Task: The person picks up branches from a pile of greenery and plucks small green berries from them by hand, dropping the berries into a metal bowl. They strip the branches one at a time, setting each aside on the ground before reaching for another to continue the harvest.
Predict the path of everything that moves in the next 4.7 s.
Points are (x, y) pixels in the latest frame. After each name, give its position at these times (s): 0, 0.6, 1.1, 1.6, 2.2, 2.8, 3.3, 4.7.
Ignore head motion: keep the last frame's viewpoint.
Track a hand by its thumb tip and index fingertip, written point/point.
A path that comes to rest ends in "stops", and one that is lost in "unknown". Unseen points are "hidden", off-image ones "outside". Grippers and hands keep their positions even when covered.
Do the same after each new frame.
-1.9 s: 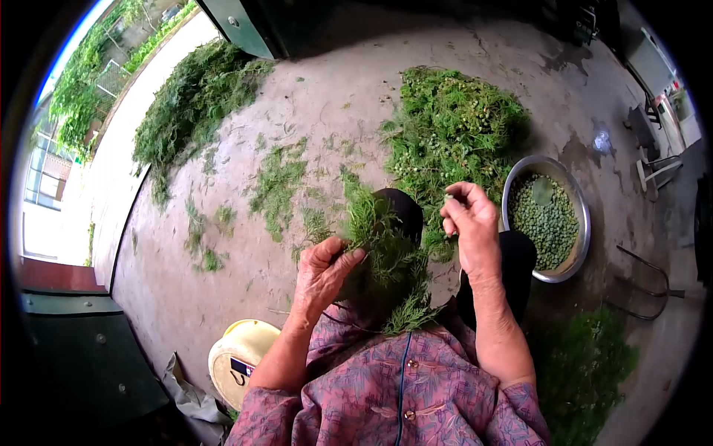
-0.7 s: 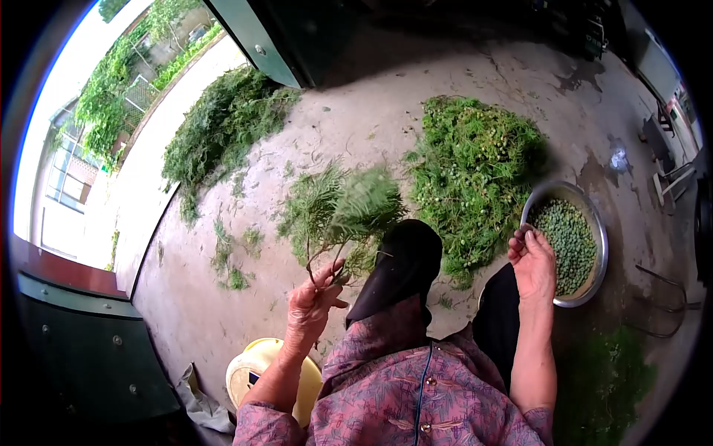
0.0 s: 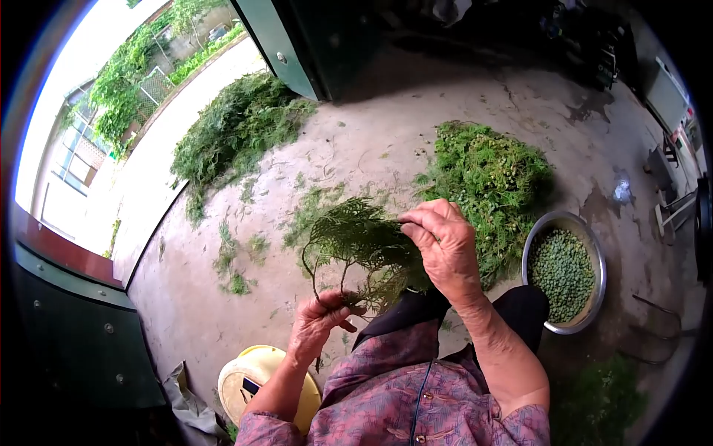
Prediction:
forked cypress branch: (356, 248) (368, 255) (379, 269) (364, 260) (359, 253) (330, 243) (334, 239) (356, 257)
left hand: (347, 309)/(353, 295) (349, 320)/(355, 307) (347, 323)/(354, 310) (346, 313)/(354, 303) (344, 310)/(349, 301) (326, 311)/(332, 307) (332, 315)/(339, 313) (351, 279)/(352, 268)
right hand: (405, 229)/(407, 217) (395, 216)/(397, 207) (471, 191)/(467, 193) (540, 232)/(547, 212) (402, 263)/(402, 247) (365, 260)/(362, 233) (370, 265)/(352, 249) (345, 286)/(347, 287)

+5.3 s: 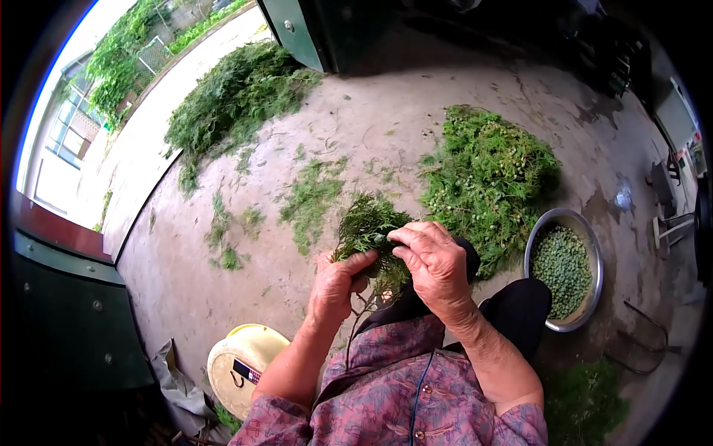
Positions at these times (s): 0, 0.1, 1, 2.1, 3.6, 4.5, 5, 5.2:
forked cypress branch: (371, 236) (372, 237) (390, 250) (347, 194) (331, 343) hidden hidden hidden
left hand: (371, 254)/(370, 249) (377, 256)/(375, 252) (381, 262)/(379, 258) (269, 207)/(289, 212) (313, 338)/(315, 340) (355, 349)/(354, 342) (362, 181)/(358, 159) (472, 136)/(468, 130)
right hand: (402, 247)/(399, 232) (402, 246)/(395, 230) (487, 228)/(486, 222) (372, 319)/(384, 333) (376, 308)/(369, 306) (381, 320)/(375, 319) (492, 298)/(487, 292) (469, 286)/(463, 285)

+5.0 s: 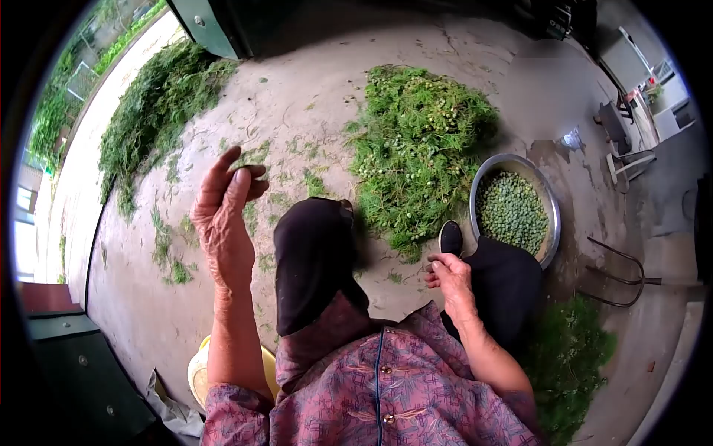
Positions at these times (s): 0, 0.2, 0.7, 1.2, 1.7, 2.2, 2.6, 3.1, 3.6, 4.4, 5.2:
small cypress sprig: hidden hidden hidden (441, 185) (439, 125) (453, 117) (466, 126) (467, 131) (464, 129) (461, 125) (245, 84)
left hand: (242, 174)/(238, 150) (368, 93)/(367, 87) (395, 91)/(395, 92) (393, 89)/(396, 92) (428, 122)/(423, 116) (454, 123)/(454, 123) (465, 124)/(461, 127) (474, 134)/(469, 140) (469, 132)/(467, 127) (454, 117)/(458, 119) (252, 77)/(249, 79)
right hand: (434, 263)/(428, 256) (409, 252)/(403, 252) (447, 204)/(449, 201) (436, 192)/(439, 196) (439, 138)/(439, 145) (471, 113)/(466, 118) (514, 118)/(510, 120) (477, 125)/(476, 124) (500, 118)/(496, 116) (523, 157)/(524, 149) (531, 169)/(530, 166)

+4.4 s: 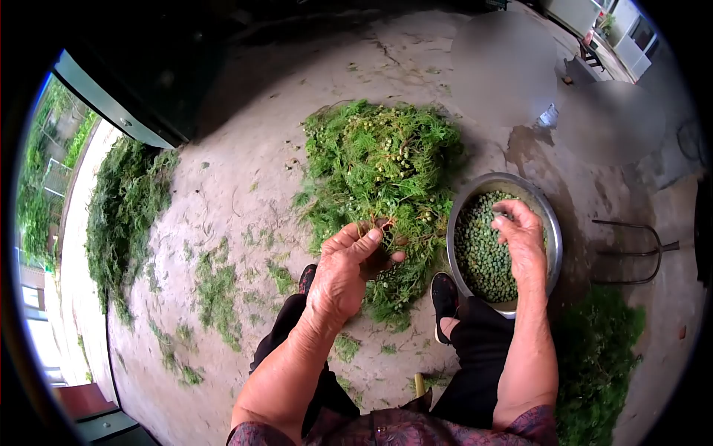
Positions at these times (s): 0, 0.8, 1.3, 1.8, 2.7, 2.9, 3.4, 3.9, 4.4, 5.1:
small cypress sprig: (388, 234) (142, 261) hidden hidden hidden hidden hidden hidden hidden hidden
leafy cypress branch: hidden hidden hidden (411, 238) (408, 245) (404, 244) (335, 211) (308, 230) (347, 254) (370, 254)
left hand: (373, 228)/(383, 225) (141, 256)/(145, 249) (275, 253)/(279, 244) (273, 234)/(282, 229) (295, 230)/(301, 224) (287, 226)/(297, 221) (292, 235)/(288, 222) (271, 218)/(273, 210) (344, 236)/(334, 216) (367, 240)/(364, 226)
right hand: (495, 221)/(494, 207) (511, 216)/(509, 208) (425, 260)/(426, 256) (395, 250)/(405, 243) (416, 253)/(417, 243) (411, 248)/(413, 243) (337, 234)/(344, 234) (330, 272)/(336, 265) (351, 248)/(358, 233) (395, 224)/(387, 222)

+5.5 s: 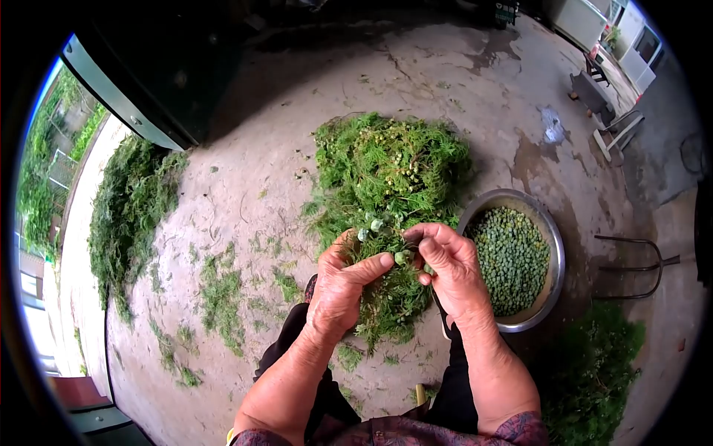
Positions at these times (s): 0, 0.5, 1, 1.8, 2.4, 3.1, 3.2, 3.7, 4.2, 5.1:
leafy cypress branch: (385, 274) (386, 279) (385, 283) (392, 285) (395, 288) (395, 291) (394, 290) (400, 292) stops
left hand: (391, 258)/(382, 232) (389, 262)/(379, 233) (392, 266)/(384, 238) (407, 268)/(402, 245) (401, 265)/(402, 259) (397, 270)/(393, 263) (396, 272)/(391, 262) (406, 284)/(399, 286) (411, 278)/(408, 276) (407, 269)/(406, 263)
right hand: (415, 249)/(409, 234) (387, 272)/(400, 248) (430, 237)/(420, 242) (452, 225)/(441, 227) (428, 240)/(424, 242) (402, 261)/(409, 248) (423, 252)/(418, 251) (424, 260)/(416, 255) (444, 237)/(434, 246) (416, 261)/(416, 254)

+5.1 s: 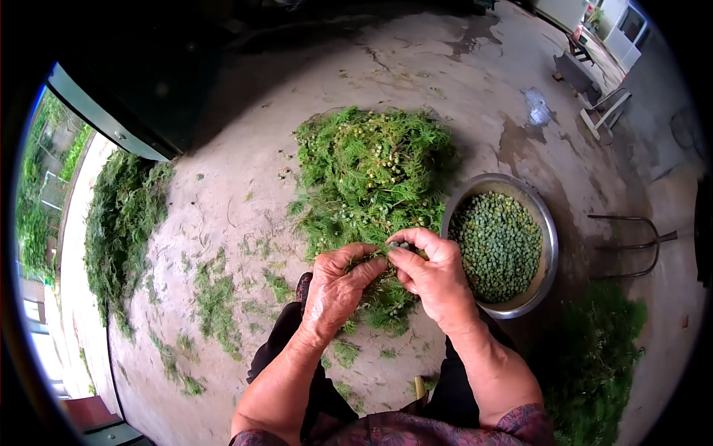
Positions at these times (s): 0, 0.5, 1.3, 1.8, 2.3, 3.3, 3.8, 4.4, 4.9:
leafy cypress branch: (381, 285) (377, 277) (403, 284) (396, 281) (369, 275) (391, 235) (325, 283) (295, 287) (58, 253)
left hand: (381, 263)/(381, 257) (362, 256)/(358, 240) (407, 266)/(408, 242) (379, 243)/(378, 225) (315, 224)/(323, 202) (268, 232)/(268, 221) (323, 260)/(311, 237) (216, 256)/(214, 255) (298, 329)/(295, 330)
right hand: (390, 254)/(390, 247) (525, 230)/(531, 218) (412, 261)/(414, 252) (509, 235)/(515, 219) (408, 273)/(427, 239) (399, 279)/(389, 248) (339, 316)/(337, 282) (351, 318)/(346, 304) (94, 279)/(89, 217)

